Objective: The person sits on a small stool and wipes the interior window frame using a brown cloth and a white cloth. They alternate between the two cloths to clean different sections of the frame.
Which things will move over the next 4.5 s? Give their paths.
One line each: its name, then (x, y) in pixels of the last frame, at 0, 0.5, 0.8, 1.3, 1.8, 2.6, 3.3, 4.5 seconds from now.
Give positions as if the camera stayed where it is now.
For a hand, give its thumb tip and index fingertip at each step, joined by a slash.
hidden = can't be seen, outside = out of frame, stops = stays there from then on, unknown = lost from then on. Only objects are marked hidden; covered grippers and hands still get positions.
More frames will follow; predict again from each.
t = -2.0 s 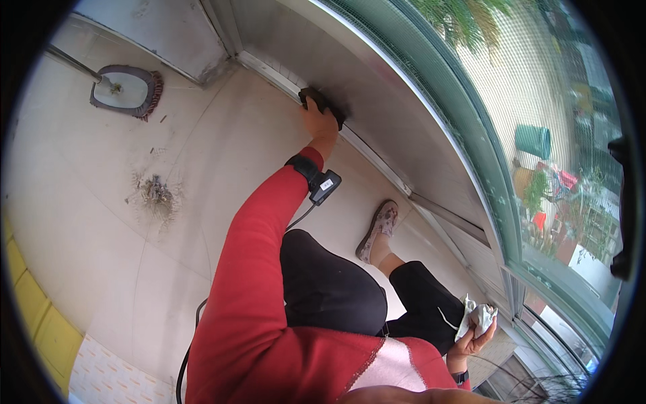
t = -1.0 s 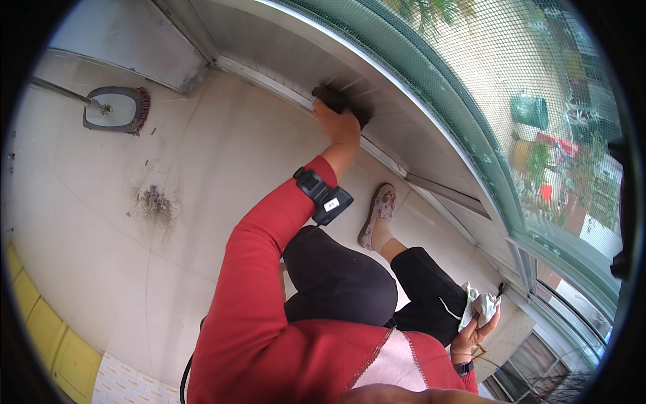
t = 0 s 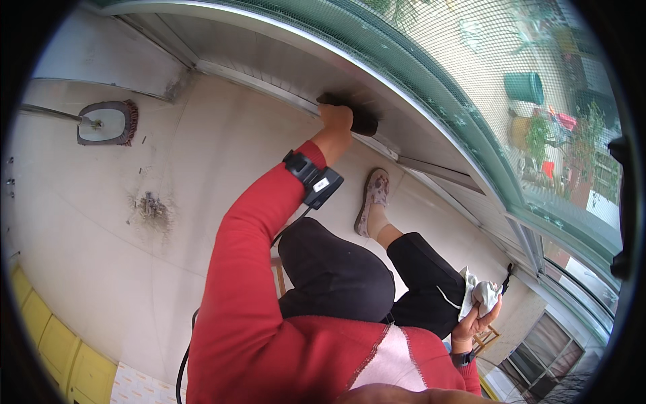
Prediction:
brown cloth: (353, 113) (312, 90) (319, 93) (308, 107) (322, 102) (293, 103) (326, 83) (279, 105)
left hand: (344, 107)/(334, 99) (313, 94)/(298, 72) (316, 104)/(322, 91) (298, 101)/(287, 92) (319, 106)/(309, 86) (292, 104)/(284, 92) (322, 90)/(315, 69) (283, 104)/(276, 94)

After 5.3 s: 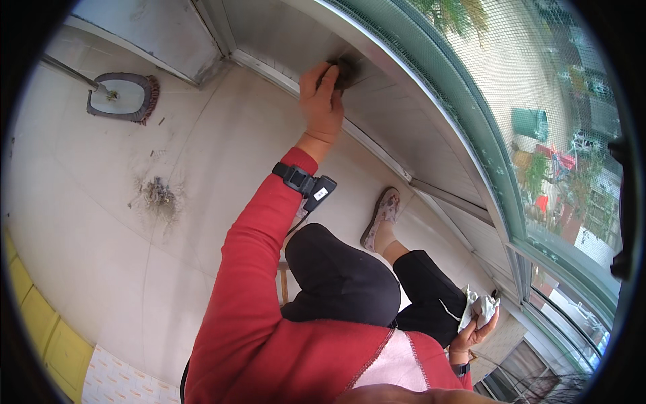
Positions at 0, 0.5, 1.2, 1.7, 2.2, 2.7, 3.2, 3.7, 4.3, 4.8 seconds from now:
brown cloth: (341, 74) (352, 83) (319, 49) (284, 77) (335, 88) (323, 99) (259, 59) (262, 19) (338, 106) (303, 96)
white cloth: (478, 309) (478, 310) (479, 309) (478, 310) (478, 310) (478, 311) (478, 311) (476, 312) (471, 314) (466, 317)
left hand: (334, 87)/(336, 69) (351, 91)/(342, 71) (323, 63)/(318, 46) (293, 83)/(276, 74) (336, 96)/(321, 77) (320, 99)/(310, 83) (261, 59)/(243, 52) (245, 5)/outside (336, 108)/(315, 90) (296, 88)/(284, 81)
right hand: (477, 319)/(498, 309) (476, 319)/(497, 310) (476, 319)/(498, 310) (476, 320)/(497, 310) (476, 320)/(496, 311) (477, 319)/(497, 311) (476, 321)/(496, 312) (474, 323)/(495, 312) (469, 325)/(489, 316) (464, 328)/(484, 319)

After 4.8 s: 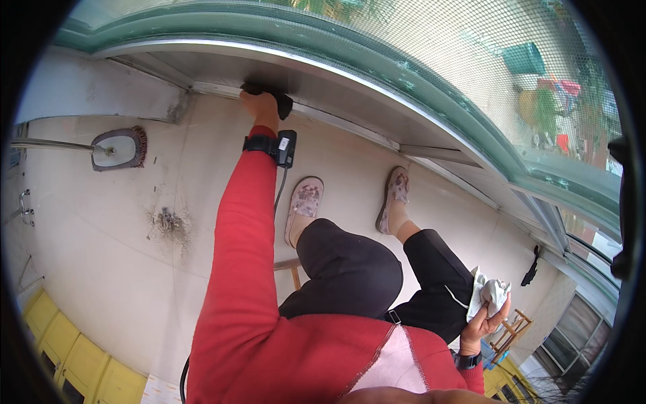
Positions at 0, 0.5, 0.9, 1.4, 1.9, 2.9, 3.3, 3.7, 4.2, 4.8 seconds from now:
brown cloth: (271, 97) (327, 118) (323, 121) (346, 104) (334, 98) (337, 122) (352, 129) (364, 106) (329, 133) (408, 140)
left hand: (260, 92)/(248, 89) (322, 109)/(310, 105) (315, 107)/(301, 103) (342, 102)/(338, 89) (326, 101)/(326, 86) (331, 110)/(317, 106) (352, 112)/(341, 107) (364, 110)/(368, 97) (324, 124)/(321, 114) (393, 133)/(399, 129)

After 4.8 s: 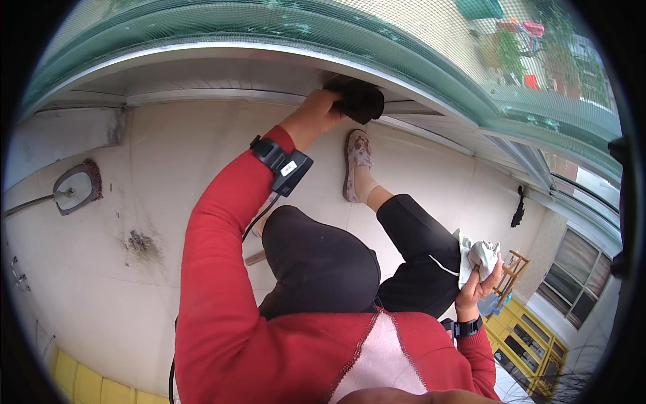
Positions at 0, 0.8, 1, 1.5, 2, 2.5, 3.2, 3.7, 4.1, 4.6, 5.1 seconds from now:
brown cloth: (358, 101) (122, 190) (87, 303) outside (243, 403) (177, 403) outside (267, 394) (234, 356) (236, 379) (293, 366)
white cloth: (477, 258) (455, 232) (437, 220) (424, 342) (382, 370) (320, 297) outside (323, 367) (323, 345) (329, 357) (344, 331)
left hand: (339, 96)/(346, 91) (82, 207)/(94, 153) (61, 315)/(64, 264) outside outside/(275, 383) outside/(181, 382) outside (283, 403)/(296, 370) (252, 368)/(255, 316) (261, 393)/(253, 352) (330, 376)/(336, 332)
right hand: (478, 270)/(499, 255) (466, 239)/(479, 224) (451, 219)/(478, 197) (482, 358)/(535, 304) (462, 324)/(467, 288) (405, 299)/(402, 281) outside (365, 355)/(358, 367) (363, 355)/(350, 335) (335, 354)/(346, 347) (355, 310)/(365, 306)

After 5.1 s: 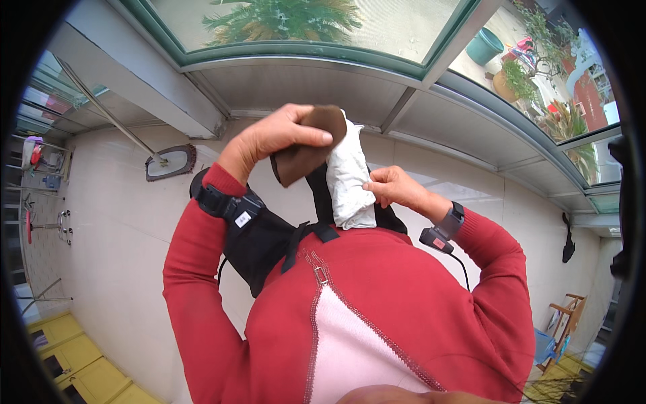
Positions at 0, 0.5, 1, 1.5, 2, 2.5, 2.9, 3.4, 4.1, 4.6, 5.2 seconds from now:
brown cloth: (308, 144) (302, 170) (307, 164) (255, 125) (224, 103) (203, 121) (190, 141) (196, 133) (191, 136) (199, 124) (188, 140)
white cloth: (349, 174) (345, 169) (340, 130) (338, 123) (396, 126) (388, 109) (375, 132) (379, 115) (361, 128) (368, 95) (379, 137)
left hand: (326, 139)/(334, 128) (316, 162)/(333, 156) (319, 154)/(332, 132) (257, 102)/(269, 99) (218, 83)/(227, 81) (195, 99)/(203, 98) (179, 119)/(189, 119) (186, 110)/(194, 111) (182, 113)/(188, 116) (189, 102)/(198, 101) (179, 117)/(187, 120)
right hand: (364, 185)/(375, 196) (363, 202)/(345, 197) (347, 130)/(342, 135) (338, 140)/(335, 118) (403, 119)/(401, 119) (397, 99)/(396, 98) (375, 137)/(379, 135) (382, 110)/(381, 106) (358, 133)/(365, 130) (377, 87)/(374, 84) (377, 139)/(382, 138)

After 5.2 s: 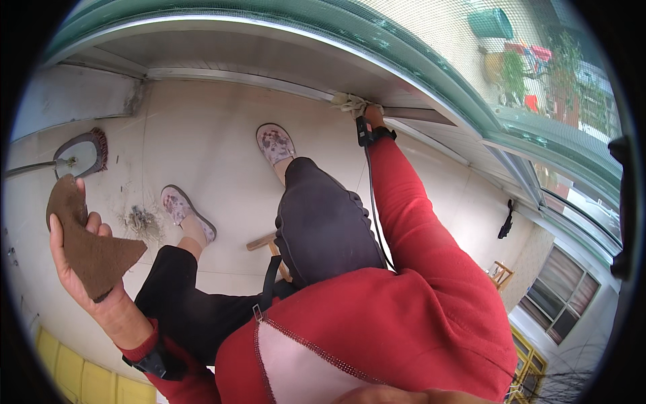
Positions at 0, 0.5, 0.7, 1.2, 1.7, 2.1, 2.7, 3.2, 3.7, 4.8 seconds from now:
brown cloth: (88, 240) (92, 240) (88, 242) (89, 262) (91, 242) (90, 256) (94, 247) (242, 182) (466, 200) (464, 159)
white cloth: (352, 104) (417, 108) (387, 91) (307, 96) (340, 64) (282, 76) (321, 75) (269, 301) (410, 277) (405, 283)
left hand: (54, 216)/(68, 185) (55, 219)/(68, 185) (51, 220)/(63, 186) (53, 238)/(66, 206) (52, 223)/(66, 188) (51, 237)/(64, 201) (55, 227)/(69, 190) (255, 227)/(259, 134) (403, 324)/(394, 306) (388, 287)/(423, 272)
right hand: (349, 108)/(355, 105) (439, 101)/(437, 92) (405, 84)/(403, 74) (314, 107)/(318, 98) (358, 65)/(342, 52) (300, 71)/(290, 69) (344, 79)/(331, 72) (317, 300)/(271, 262) (417, 249)/(427, 221) (492, 194)/(441, 174)

